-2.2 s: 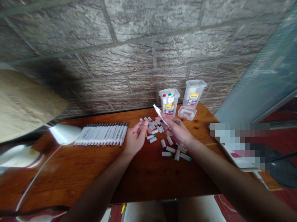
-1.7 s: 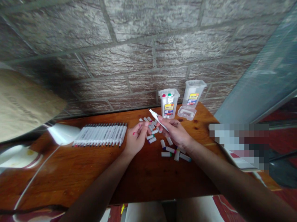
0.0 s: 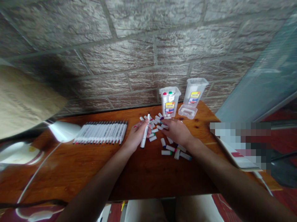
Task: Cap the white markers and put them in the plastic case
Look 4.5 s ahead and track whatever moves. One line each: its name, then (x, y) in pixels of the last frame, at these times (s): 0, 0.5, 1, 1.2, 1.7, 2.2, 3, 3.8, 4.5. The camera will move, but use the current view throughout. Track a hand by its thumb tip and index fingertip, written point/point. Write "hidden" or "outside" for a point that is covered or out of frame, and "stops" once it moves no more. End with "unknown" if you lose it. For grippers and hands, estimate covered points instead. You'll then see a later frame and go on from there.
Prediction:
white marker: (145, 131) (145, 131) (146, 132) (147, 133) (144, 131) (140, 128) (145, 131) (150, 129) (151, 128)
white marker cap with dark end: hidden hidden hidden hidden hidden hidden (164, 124) (168, 114) (162, 116)
left hand: (151, 118)/(151, 127) (149, 117)/(150, 127) (152, 120)/(152, 130) (152, 120)/(153, 130) (147, 118)/(150, 128) (143, 115)/(146, 124) (151, 120)/(152, 128) (156, 125)/(154, 131) (156, 126)/(155, 132)
right hand: (164, 129)/(162, 127) (167, 128)/(163, 124) (164, 122)/(162, 115) (163, 120)/(161, 114) (161, 122)/(160, 119) (151, 142)/(149, 137) (155, 127)/(158, 128) (164, 113)/(163, 113) (160, 115)/(164, 124)

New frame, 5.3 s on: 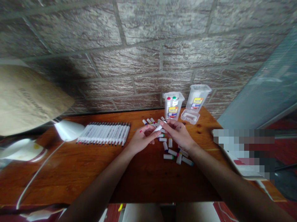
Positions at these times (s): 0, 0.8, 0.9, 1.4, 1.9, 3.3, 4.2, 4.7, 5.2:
white marker: (155, 131) (155, 131) (155, 130) (162, 126) (164, 128) (175, 136) (173, 136) (169, 138) (172, 140)
white marker cap with dark end: (163, 123) (163, 124) (164, 123) (171, 116) (173, 120) (187, 121) (183, 120) (179, 121) (176, 120)
left hand: (161, 132)/(158, 133) (161, 134)/(156, 132) (161, 133)/(157, 132) (162, 132)/(160, 136) (165, 136)/(161, 140) (167, 141)/(161, 146) (162, 135)/(156, 146) stops

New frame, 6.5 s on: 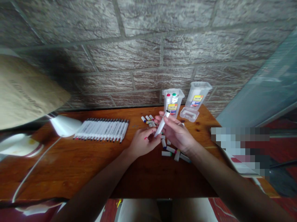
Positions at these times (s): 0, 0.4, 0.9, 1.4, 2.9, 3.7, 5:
white marker: (160, 126) (157, 129) (165, 123) (171, 127) (173, 128) (166, 131) (156, 127)
white marker cap with dark end: (167, 115) (166, 120) (174, 112) (185, 115) (182, 117) (177, 120) (164, 119)
left hand: (160, 135)/(158, 138) (158, 132)/(155, 136) (160, 133)/(157, 138) (159, 132)/(154, 143) (165, 141)/(159, 146) (164, 140)/(158, 143) (158, 130)/(156, 131)
right hand: (165, 119)/(160, 114) (157, 128)/(156, 121) (166, 115)/(164, 120) (195, 105)/(183, 125) (191, 107)/(180, 129) (180, 113)/(176, 125) (168, 114)/(160, 117)

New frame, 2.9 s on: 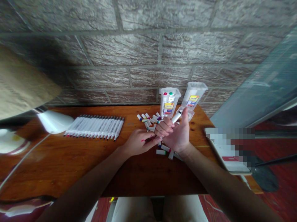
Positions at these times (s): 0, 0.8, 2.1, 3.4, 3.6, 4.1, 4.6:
white marker: (168, 126) (161, 129) (151, 124) (151, 126) (152, 125) (156, 124) (157, 123)
white marker cap with dark end: (178, 115) (173, 119) (160, 117) (160, 119) (161, 119) (170, 116) (171, 112)
left hand: (160, 139)/(153, 143) (159, 138)/(153, 141) (153, 128)/(151, 129) (154, 129)/(152, 128) (153, 129)/(152, 128) (154, 129)/(155, 128) (155, 130)/(154, 131)
right hand: (187, 106)/(176, 128) (176, 112)/(171, 123) (164, 112)/(156, 115) (156, 118)/(156, 127) (150, 126)/(154, 128) (155, 120)/(159, 123) (152, 125)/(151, 121)

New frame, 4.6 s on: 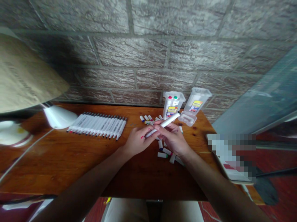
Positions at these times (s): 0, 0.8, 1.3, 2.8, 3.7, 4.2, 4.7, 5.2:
white marker: (161, 126) (166, 130) (172, 133) (169, 136) (169, 141) (169, 135) (166, 132) (160, 123)
white marker cap with dark end: (175, 117) (182, 120) (186, 120) (181, 123) (183, 126) (182, 121) (177, 123) (171, 118)
left hand: (158, 133)/(157, 134) (161, 138)/(160, 137) (159, 135)/(151, 143) (159, 134)/(152, 143) (158, 134)/(152, 143) (159, 136)/(152, 145) (161, 140)/(156, 143) (154, 129)/(155, 125)
right hand: (156, 128)/(155, 124) (195, 113)/(165, 117) (194, 111)/(181, 129) (185, 114)/(179, 133) (186, 118)/(181, 136) (186, 113)/(180, 132) (181, 114)/(174, 129) (174, 113)/(169, 117)

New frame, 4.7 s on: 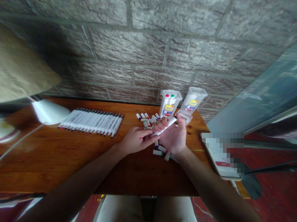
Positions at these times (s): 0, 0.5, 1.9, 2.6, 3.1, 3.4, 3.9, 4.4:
white marker: (162, 129) (156, 120) (151, 122) (151, 123) (161, 124) (165, 125) (166, 134) (164, 128)
white marker cap with dark end: (173, 120) (167, 115) (159, 118) (160, 120) (172, 113) (177, 116) (180, 122) (175, 118)
left hand: (157, 137)/(152, 140) (150, 126)/(152, 122) (151, 126)/(151, 121) (151, 126)/(153, 124) (156, 133)/(155, 132) (158, 136)/(156, 135) (156, 132)/(150, 140) (158, 138)/(156, 139)
right hand: (178, 111)/(170, 126) (171, 111)/(166, 114) (162, 115)/(155, 116) (149, 125)/(150, 121) (163, 114)/(161, 117) (192, 109)/(173, 124) (186, 111)/(178, 132) (182, 108)/(172, 128)

